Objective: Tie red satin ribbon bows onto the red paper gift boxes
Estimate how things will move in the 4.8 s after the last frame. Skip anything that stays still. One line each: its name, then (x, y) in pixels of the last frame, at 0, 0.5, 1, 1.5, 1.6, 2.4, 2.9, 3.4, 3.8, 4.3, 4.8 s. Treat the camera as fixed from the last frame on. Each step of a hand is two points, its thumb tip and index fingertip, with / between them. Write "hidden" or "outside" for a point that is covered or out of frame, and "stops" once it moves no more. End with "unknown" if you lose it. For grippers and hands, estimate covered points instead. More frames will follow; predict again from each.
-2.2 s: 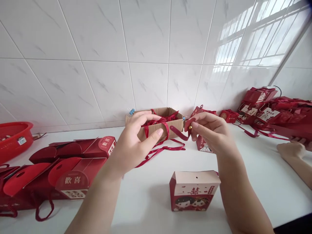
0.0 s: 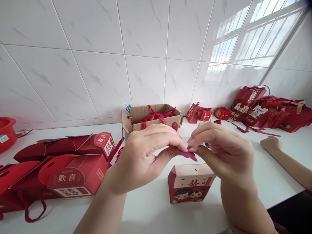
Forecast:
dark red handle strap: (187, 153) (179, 144) (238, 134) (233, 183) (223, 189) (193, 153) (198, 159) (181, 148) (181, 150) (180, 152) (180, 155)
cartoon couple gift box: (191, 185) (191, 185) (191, 185) (180, 162) (179, 162) (178, 162) (176, 159) (176, 158) (176, 158) (175, 159) (172, 161)
left hand: (182, 149)/(191, 156) (175, 141)/(180, 147) (195, 172)/(192, 146) (176, 156)/(178, 151) (176, 155)/(176, 150) (180, 151)/(181, 140) (181, 148)/(178, 144) (179, 143)/(175, 145) (179, 146)/(177, 148) (179, 149)/(179, 152) (176, 151)/(178, 155)
right hand: (192, 146)/(190, 151) (185, 154)/(190, 128) (236, 131)/(246, 125) (272, 197)/(251, 196) (250, 206)/(238, 211) (199, 155)/(200, 154) (219, 151)/(220, 151) (183, 149)/(183, 147) (182, 150)/(182, 149) (181, 150)/(180, 150) (183, 151)/(180, 154)

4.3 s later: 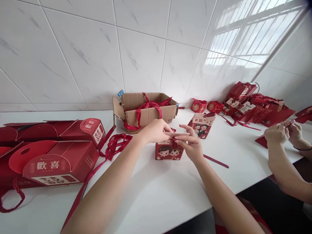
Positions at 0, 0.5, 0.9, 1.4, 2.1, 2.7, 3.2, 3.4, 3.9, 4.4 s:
dark red handle strap: (175, 141) (175, 144) (175, 144) (175, 144) (176, 143) (178, 140) (176, 138) (173, 136) (173, 136) (170, 135)
cartoon couple gift box: (170, 147) (164, 149) (163, 149) (162, 149) (163, 150) (167, 151) (169, 151) (169, 149) (169, 150) (169, 151)
left hand: (174, 138)/(174, 140) (171, 139)/(173, 144) (169, 140)/(172, 144) (167, 141)/(171, 145) (169, 141)/(168, 142) (172, 143)/(172, 141) (174, 140)/(170, 140) (169, 139)/(162, 138) (166, 120)/(168, 106) (157, 127)/(163, 124)
right hand: (176, 139)/(175, 139) (178, 140)/(175, 142) (178, 140)/(175, 141) (177, 140)/(173, 141) (179, 139)/(176, 136) (179, 136)/(183, 138) (178, 136)/(182, 138) (179, 136)/(183, 139) (177, 140)/(182, 141) (177, 141)/(182, 142)

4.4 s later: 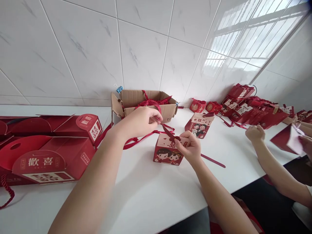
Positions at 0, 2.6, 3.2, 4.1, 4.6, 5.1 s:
dark red handle strap: (169, 133) (177, 139) (177, 139) (177, 136) (177, 138) (175, 138)
left hand: (157, 124)/(163, 123) (175, 139)/(178, 145) (174, 141)/(179, 145) (177, 136)/(180, 140) (177, 138)/(179, 140) (178, 140)/(176, 142)

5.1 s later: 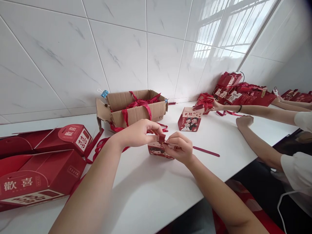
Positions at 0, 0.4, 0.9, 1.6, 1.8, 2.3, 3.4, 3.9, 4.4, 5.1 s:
dark red handle strap: (162, 138) (162, 137) (160, 137) (166, 131) (166, 131) (165, 130) (186, 115) (191, 102) stops
cartoon couple gift box: (161, 147) (161, 146) (162, 145) (165, 144) (165, 144) (165, 145) (184, 127) (188, 111) stops
left hand: (164, 139)/(164, 141) (163, 139)/(164, 140) (160, 141)/(163, 141) (164, 131)/(166, 133) (165, 131)/(166, 132) (169, 133)/(169, 134) (173, 146)/(169, 129) (172, 145)/(171, 137) (172, 145)/(171, 140) (152, 169)/(161, 164)
right hand: (165, 144)/(167, 145) (165, 144)/(167, 146) (165, 142)/(167, 144) (168, 134)/(169, 131) (169, 133)/(169, 132) (169, 133)/(170, 133) (182, 134)/(188, 129) (185, 120)/(198, 118) (173, 132)/(186, 127) (171, 146)/(178, 138)

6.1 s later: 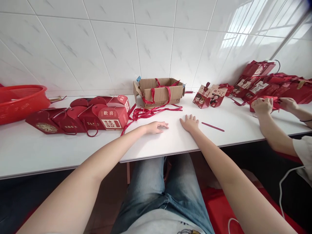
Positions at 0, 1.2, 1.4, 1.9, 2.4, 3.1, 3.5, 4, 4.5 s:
red gift box with rounded flaps: (113, 118) (113, 118) (113, 118) (113, 118) (111, 117) (115, 120) (139, 128) (158, 124) (156, 126)
left hand: (163, 132)/(170, 129) (164, 132)/(169, 131) (162, 133)/(169, 131) (151, 129)/(158, 124) (120, 116)/(102, 103) (122, 120)/(106, 105) (135, 129)/(132, 114) (155, 129)/(155, 114) (153, 129)/(153, 115)

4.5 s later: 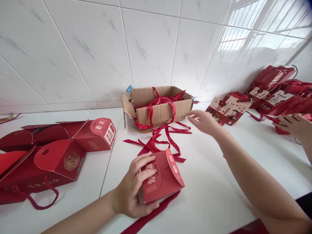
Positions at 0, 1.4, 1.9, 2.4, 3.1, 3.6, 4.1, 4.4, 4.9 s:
red gift box with rounded flaps: (160, 176) (165, 190) (162, 174) (162, 173) (162, 173) (162, 174) (164, 178) stops
red satin ribbon: (178, 130) (193, 129) (202, 134) (220, 143) (198, 160) (195, 168) (196, 175) (191, 170) (196, 147)
left hand: (157, 201)/(158, 173) (160, 218)/(162, 190) (160, 197)/(161, 172) (159, 196)/(156, 168) (158, 194)/(157, 168) (155, 201)/(151, 161) (165, 159)/(162, 166) (162, 151)/(162, 158) (161, 173)/(140, 178)
right hand: (189, 118)/(185, 119) (187, 128)/(189, 125) unknown

